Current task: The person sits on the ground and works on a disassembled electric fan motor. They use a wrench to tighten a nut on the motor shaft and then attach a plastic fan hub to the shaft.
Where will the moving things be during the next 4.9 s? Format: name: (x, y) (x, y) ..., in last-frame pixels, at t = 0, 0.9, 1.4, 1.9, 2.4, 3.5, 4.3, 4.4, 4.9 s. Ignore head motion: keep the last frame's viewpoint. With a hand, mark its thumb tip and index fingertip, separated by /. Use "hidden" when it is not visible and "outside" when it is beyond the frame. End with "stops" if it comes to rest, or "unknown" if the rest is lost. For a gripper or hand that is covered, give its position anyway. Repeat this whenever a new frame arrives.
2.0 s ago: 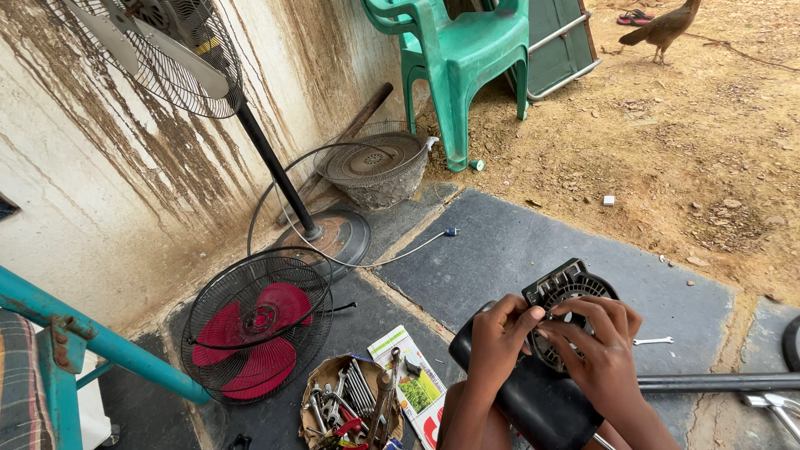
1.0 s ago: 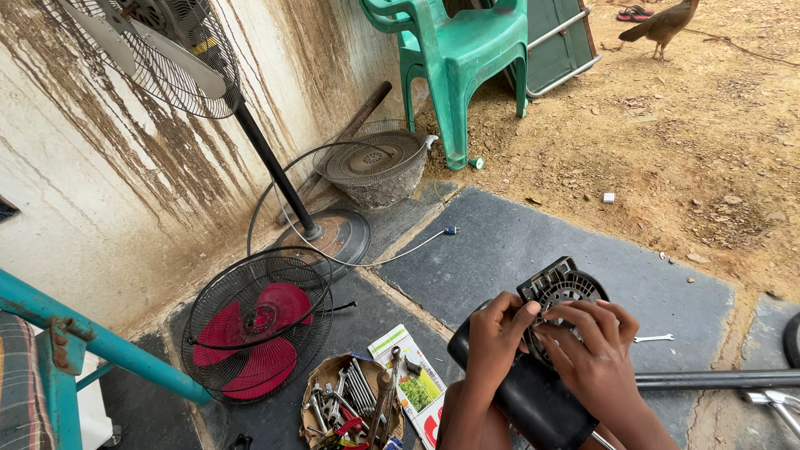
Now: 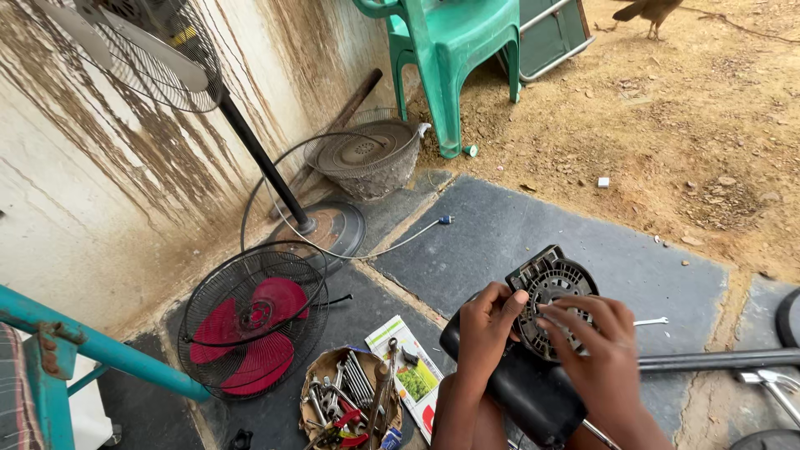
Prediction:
round black slotted plastic motor cover: (554, 304) (553, 304) (588, 300) (649, 285) (596, 283) (542, 278) (533, 310) (535, 313) (546, 321)
yellow-handled screwdriver: hidden hidden hidden hidden hidden (668, 415) (555, 360) stops
left hand: (524, 294)/(520, 308) (525, 294)/(519, 309) (555, 292)/(546, 307) (615, 277)/(605, 292) (569, 277)/(560, 288) (509, 266)/(502, 285) (483, 291)/(487, 287) (484, 291)/(484, 279) (492, 295)/(507, 288)
right hand: (547, 327)/(547, 309) (632, 286)/(641, 283) (668, 383)/(679, 394) (634, 438)/(643, 448) (621, 442)/outside (661, 413)/(654, 418) (568, 385)/(564, 347) (571, 383)/(567, 346) (577, 384)/(568, 348)

